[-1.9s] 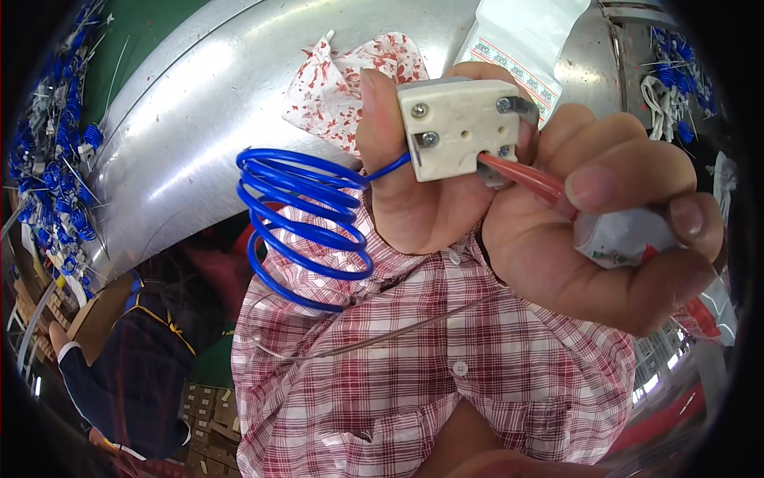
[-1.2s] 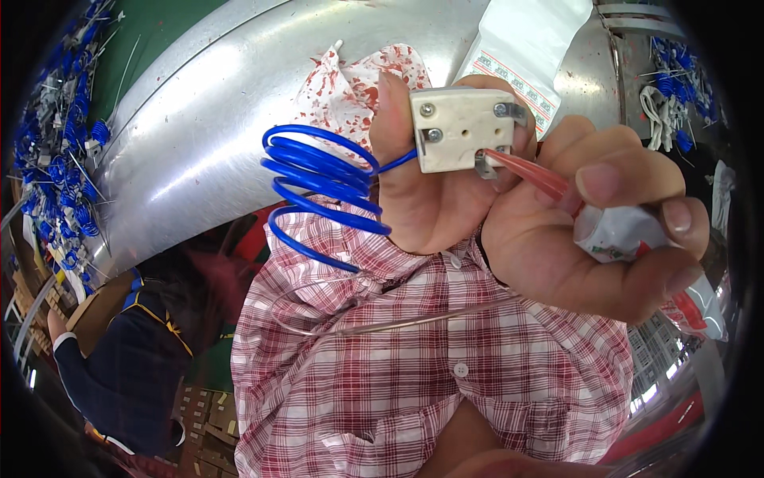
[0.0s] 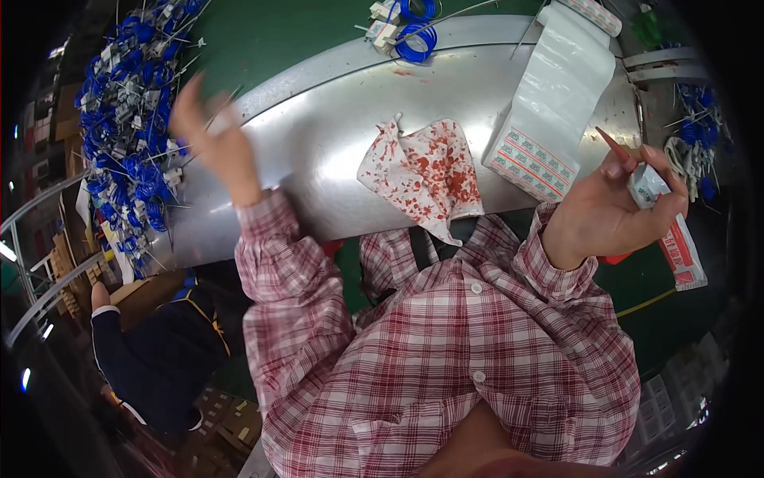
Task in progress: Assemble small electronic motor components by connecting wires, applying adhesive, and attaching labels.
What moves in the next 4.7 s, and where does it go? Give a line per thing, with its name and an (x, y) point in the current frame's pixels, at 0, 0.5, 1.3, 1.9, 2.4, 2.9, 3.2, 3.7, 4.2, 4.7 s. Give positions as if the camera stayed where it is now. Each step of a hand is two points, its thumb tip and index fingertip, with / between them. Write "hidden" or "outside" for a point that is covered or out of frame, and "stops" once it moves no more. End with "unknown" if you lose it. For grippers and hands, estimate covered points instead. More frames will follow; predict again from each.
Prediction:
white thermostat with blue coil: (382, 33) (353, 59) (319, 137) (366, 117) (386, 134) (390, 117) (354, 85) (336, 113) (336, 107) (423, 166)
adhesive tube with red nozzle: (660, 206) (589, 216) (456, 246) (453, 253) (449, 258) (450, 253) (449, 253) (449, 248) (451, 249) (590, 280)
left hand: (230, 100)/(207, 92) (359, 71)/(353, 40) (348, 158)/(262, 127) (369, 139)/(340, 96) (380, 160)/(368, 106) (389, 143)/(379, 95) (326, 122)/(361, 93) (336, 131)/(339, 87) (341, 131)/(339, 89) (453, 196)/(415, 143)
right hand: (685, 208)/(664, 168) (592, 210)/(580, 171) (444, 216)/(434, 199) (435, 218)/(433, 212) (429, 224)/(429, 212) (431, 218)/(430, 209) (430, 219)/(426, 211) (428, 220)/(426, 208) (435, 219)/(431, 206) (638, 278)/(609, 249)

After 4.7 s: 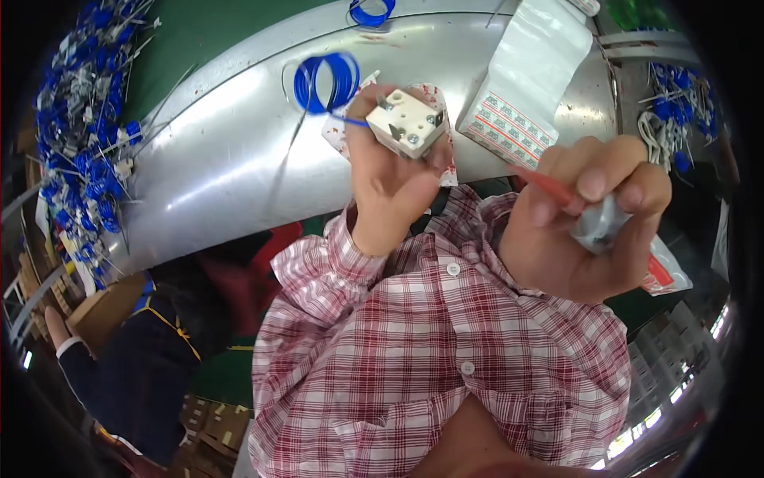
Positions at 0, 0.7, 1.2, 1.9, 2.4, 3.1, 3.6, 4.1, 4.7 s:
white thermostat with blue coil: (406, 123) (443, 216) (440, 215) (420, 205) (419, 207) (422, 204) (305, 151) (132, 140) (138, 134)
white thermostat with blue coil: (368, 7) (368, 7) (368, 7) (368, 7) (368, 7) (368, 7) (368, 7) (368, 7) outside
adhesive tube with red nozzle: (611, 233) (581, 274) (575, 268) (564, 259) (571, 250) (573, 228) (573, 220) (596, 194) (466, 210)
left hand: (442, 155)/(396, 98) (485, 244)/(461, 147) (469, 241)/(466, 150) (463, 229)/(442, 138) (465, 234)/(449, 142) (465, 240)/(458, 147) (343, 155)/(293, 93) (140, 138)/(114, 156) outside
right hand: (656, 230)/(633, 198) (635, 304)/(596, 273) unknown

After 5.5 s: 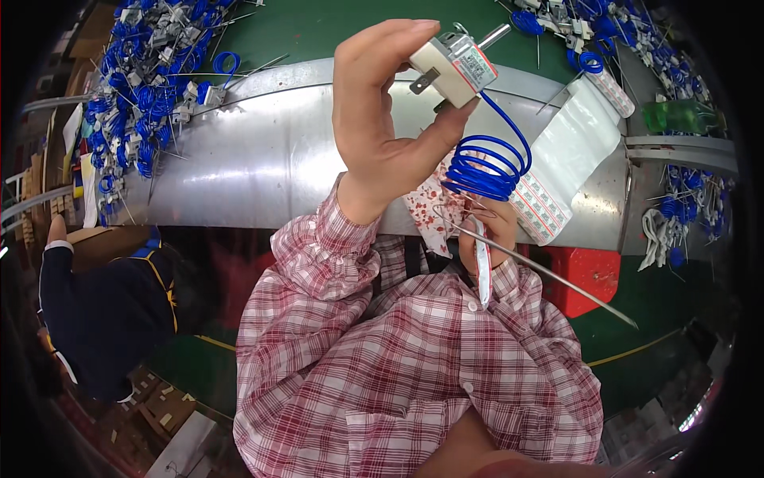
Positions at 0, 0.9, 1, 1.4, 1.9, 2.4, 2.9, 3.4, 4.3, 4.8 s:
white thermostat with blue coil: (454, 68) (433, 206) (465, 230) (487, 247) (484, 243) (487, 235) (482, 223) (477, 212) (465, 215) (364, 143)
adhesive tube with red nozzle: (482, 257) (591, 291) (583, 302) (564, 327) (558, 318) (553, 308) (548, 292) (559, 274) (560, 272) (582, 223)
left hand: (465, 102)/(417, 24) (352, 140)/(458, 174) (401, 145)/(490, 208) (436, 147)/(510, 231) (437, 148)/(508, 231) (448, 145)/(508, 220) (451, 144)/(499, 215) (458, 142)/(498, 211) (457, 150)/(496, 212) (339, 110)/(371, 118)
right hand: (463, 218)/(476, 209) (626, 281)/(599, 257) (625, 315)/(589, 285) (605, 352)/(569, 322) (599, 346)/(557, 311) (597, 333)/(554, 298) (604, 313)/(555, 285) (612, 274)/(561, 259) (601, 273)/(559, 252) (610, 202)/(573, 192)

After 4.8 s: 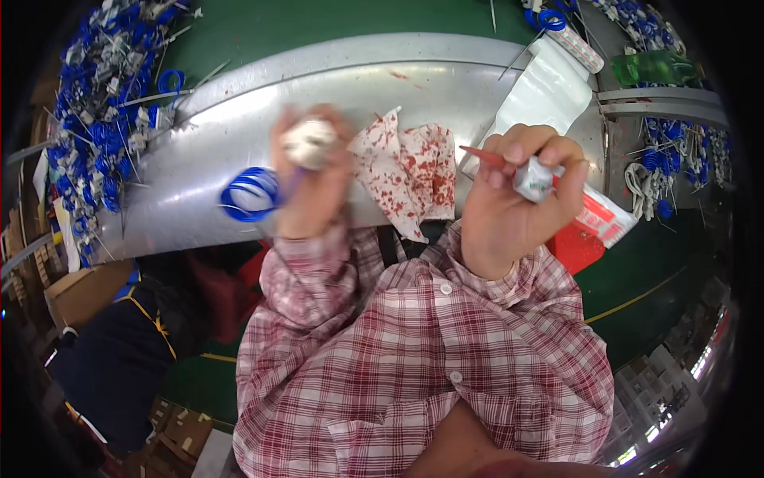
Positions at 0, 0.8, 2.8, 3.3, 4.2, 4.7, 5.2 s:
white thermostat with blue coil: (310, 142) (148, 140) hidden hidden hidden hidden hidden
adhesive tube with red nozzle: (563, 195) (496, 178) (622, 235) (628, 230) (573, 220) (368, 136) (375, 124)
metal probe with thin bent wire: hidden hidden (622, 142) (583, 227) (402, 213) (311, 195) (462, 164)
left hand: (282, 111)/(316, 114) (225, 135)/(202, 124) (647, 122)/(661, 134) (638, 250)/(621, 215) (394, 255)/(395, 233) (238, 229)/(251, 190) (408, 177)/(396, 136)
right hand: (593, 168)/(548, 162) (475, 155)/(465, 144) (623, 222)/(636, 230) (637, 212)/(640, 215) (534, 176)/(537, 162) (391, 112)/(376, 90) (523, 153)/(484, 114)

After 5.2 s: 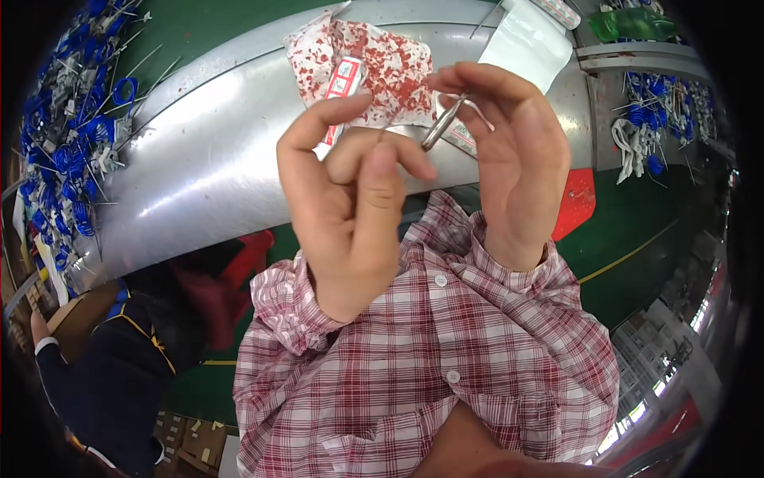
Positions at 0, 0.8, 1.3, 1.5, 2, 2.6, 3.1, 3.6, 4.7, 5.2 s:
metal probe with thin bent wire: (439, 125) (468, 91) (531, 124) (551, 134) (529, 187) (541, 197) (549, 210) (551, 211) (551, 262) (558, 280)
left hand: (376, 146)/(357, 100) (447, 147)/(460, 125) (460, 178)/(494, 152) (469, 182)/(508, 157) (508, 217)/(551, 212) (510, 244)/(546, 243) (537, 237)/(549, 245) (543, 242)/(550, 243) (541, 249)/(545, 241) (548, 243)/(547, 247)
right hand: (511, 105)/(459, 67) (506, 157)/(473, 139) (540, 180)/(493, 171) (554, 188)/(507, 175) (602, 233)/(578, 217) (620, 254)/(618, 237) (544, 247)/(548, 240) (583, 269)/(580, 259) (565, 231)/(548, 235) (556, 227)/(547, 230)

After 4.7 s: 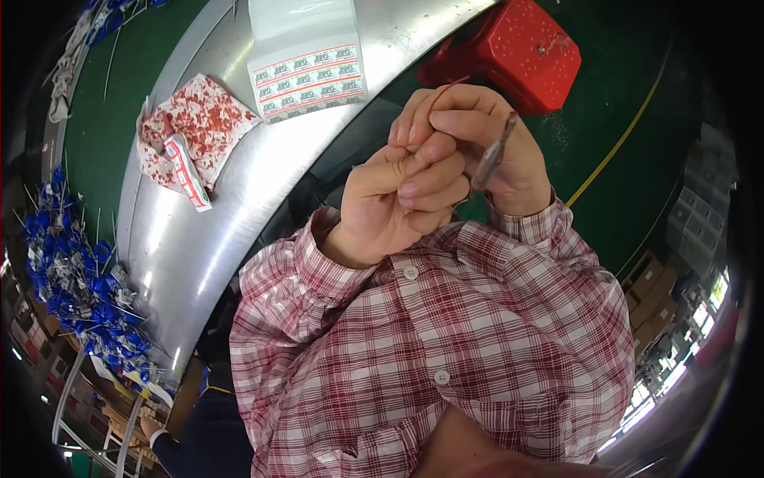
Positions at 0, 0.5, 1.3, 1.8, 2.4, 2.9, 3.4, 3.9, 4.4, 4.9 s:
metal probe with thin bent wire: (491, 161) (505, 184) (535, 194) (536, 199) (551, 217) (540, 218) (543, 227) (553, 217) (456, 232) (539, 204)
left hand: (425, 166)/(424, 151) (429, 152)/(432, 158) (458, 161)/(451, 157) (458, 161)/(459, 160) (479, 161)/(478, 182) (477, 160)/(496, 158) (481, 168)/(502, 166) (483, 168)/(495, 181) (448, 174)/(441, 191) (480, 169)/(497, 172)
right hand: (449, 115)/(429, 138) (448, 115)/(433, 130) (474, 87)/(460, 75) (493, 76)/(474, 65) (538, 115)/(520, 112) (488, 145)/(467, 145) (497, 134)/(480, 132) (548, 114)/(519, 102) (482, 149)/(445, 150) (484, 141)/(471, 140)

